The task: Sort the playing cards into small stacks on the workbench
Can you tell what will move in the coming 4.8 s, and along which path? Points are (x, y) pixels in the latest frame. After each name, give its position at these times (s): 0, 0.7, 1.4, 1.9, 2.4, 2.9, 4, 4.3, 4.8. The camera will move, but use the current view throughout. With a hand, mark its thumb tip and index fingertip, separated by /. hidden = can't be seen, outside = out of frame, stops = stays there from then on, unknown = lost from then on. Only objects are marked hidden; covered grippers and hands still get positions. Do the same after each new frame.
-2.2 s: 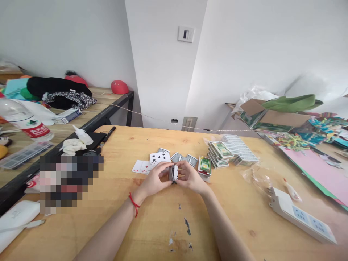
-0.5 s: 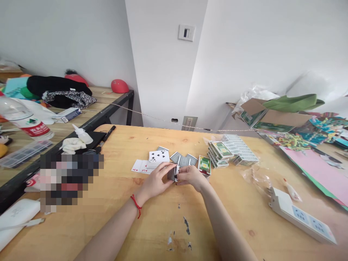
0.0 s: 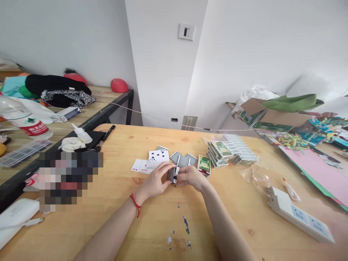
right hand: (176, 180)/(173, 178) (175, 175)/(175, 177) (176, 172)/(176, 166) (178, 170)/(177, 167) (178, 171)/(177, 167) (177, 175)/(172, 172) (173, 171)/(171, 168) stops

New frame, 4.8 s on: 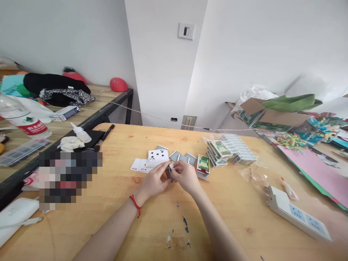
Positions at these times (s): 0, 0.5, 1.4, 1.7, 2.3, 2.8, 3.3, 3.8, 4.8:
left hand: (169, 178)/(172, 163) (170, 179)/(174, 164) (171, 179)/(171, 163) (172, 178)/(170, 163) (172, 180)/(172, 168) (173, 180)/(172, 169) (166, 166)/(167, 158) (168, 169)/(172, 168) (168, 169)/(170, 164)
right hand: (173, 171)/(172, 169) (175, 170)/(175, 170) (173, 173)/(173, 175) (175, 174)/(169, 167) (175, 180)/(169, 164) (175, 181)/(169, 165) (171, 178)/(171, 161) stops

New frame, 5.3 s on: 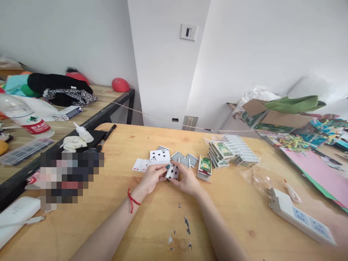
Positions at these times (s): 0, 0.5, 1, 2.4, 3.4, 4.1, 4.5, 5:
folded interlocked playing cards: (172, 172) (172, 173) (173, 172) (174, 172) (172, 169) (177, 164) stops
left hand: (169, 169)/(172, 165) (169, 168)/(172, 167) (169, 173)/(172, 167) (176, 180)/(177, 162) (174, 175)/(171, 158) (157, 162)/(159, 159) (159, 164)/(161, 156) (156, 163)/(159, 160)
right hand: (172, 180)/(171, 163) (171, 182)/(170, 165) (172, 181)/(170, 164) (175, 172)/(171, 166) (178, 169)/(174, 169) (180, 168)/(181, 173) (184, 168)/(186, 178) (176, 173)/(177, 179)

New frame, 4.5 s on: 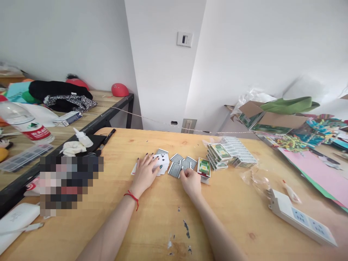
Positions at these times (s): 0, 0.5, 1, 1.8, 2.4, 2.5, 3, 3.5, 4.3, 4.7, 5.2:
five of spades playing card: (160, 159) (158, 161) (163, 168) (175, 162) (174, 165) (175, 165) (177, 170) (176, 170) (177, 163) (166, 167) (169, 169)
four of spades playing card: hidden hidden (158, 160) (157, 160) (157, 159) (157, 159) (169, 170) (167, 169) (171, 170) (172, 171) (172, 175)
left hand: (158, 167)/(160, 159) (155, 166)/(158, 163) (158, 171)/(163, 171) (155, 168)/(160, 164) (155, 168)/(162, 168) (156, 168)/(163, 171) (163, 178)/(170, 179) (161, 166)/(159, 166) (165, 169)/(165, 161) (165, 170)/(167, 165) (166, 171)/(168, 167)
right hand: (183, 171)/(186, 181) (175, 176)/(176, 182) (173, 170)/(170, 175) (182, 165)/(181, 171) (179, 167)/(177, 166) (178, 168)/(176, 167) (175, 172)/(172, 172) (176, 170)/(174, 172) (179, 168)/(178, 168) (176, 172)/(176, 174) (177, 172)/(175, 173)

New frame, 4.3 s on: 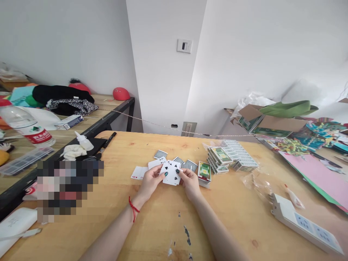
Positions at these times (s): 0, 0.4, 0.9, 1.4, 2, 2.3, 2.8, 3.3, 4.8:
five of spades playing card: (178, 167) (167, 171) (169, 173) (169, 173) (169, 175) (169, 175) (168, 176) (171, 175) (168, 175)
left hand: (166, 173)/(166, 164) (165, 174)/(167, 168) (166, 175)/(169, 171) (166, 175)/(168, 174) (166, 175)/(167, 175) (166, 176)/(168, 174) (167, 175)/(166, 176) (171, 176)/(171, 175) (169, 177)/(171, 179)
right hand: (179, 171)/(178, 172) (176, 175)/(177, 177) (177, 175)/(176, 176) (178, 174)/(178, 177) (178, 174)/(178, 177) (178, 175)/(178, 178) (176, 177)/(177, 179) (178, 173)/(177, 171) (176, 175)/(174, 173)

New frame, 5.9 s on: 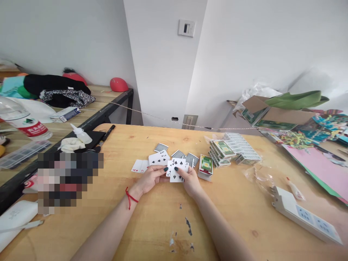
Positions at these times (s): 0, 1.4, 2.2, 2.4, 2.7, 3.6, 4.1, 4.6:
left hand: (168, 169)/(173, 169) (167, 171)/(171, 167) (169, 172)/(172, 166) (170, 172)/(172, 168) (171, 172)/(172, 168) (169, 166)/(167, 171) (172, 171)/(172, 176) (173, 170)/(171, 178)
right hand: (178, 169)/(176, 165) (176, 171)/(174, 168) (176, 170)/(175, 168) (176, 170)/(174, 168) (175, 171)/(173, 168) (172, 172)/(169, 170) (177, 169)/(175, 165) (177, 170)/(174, 167)

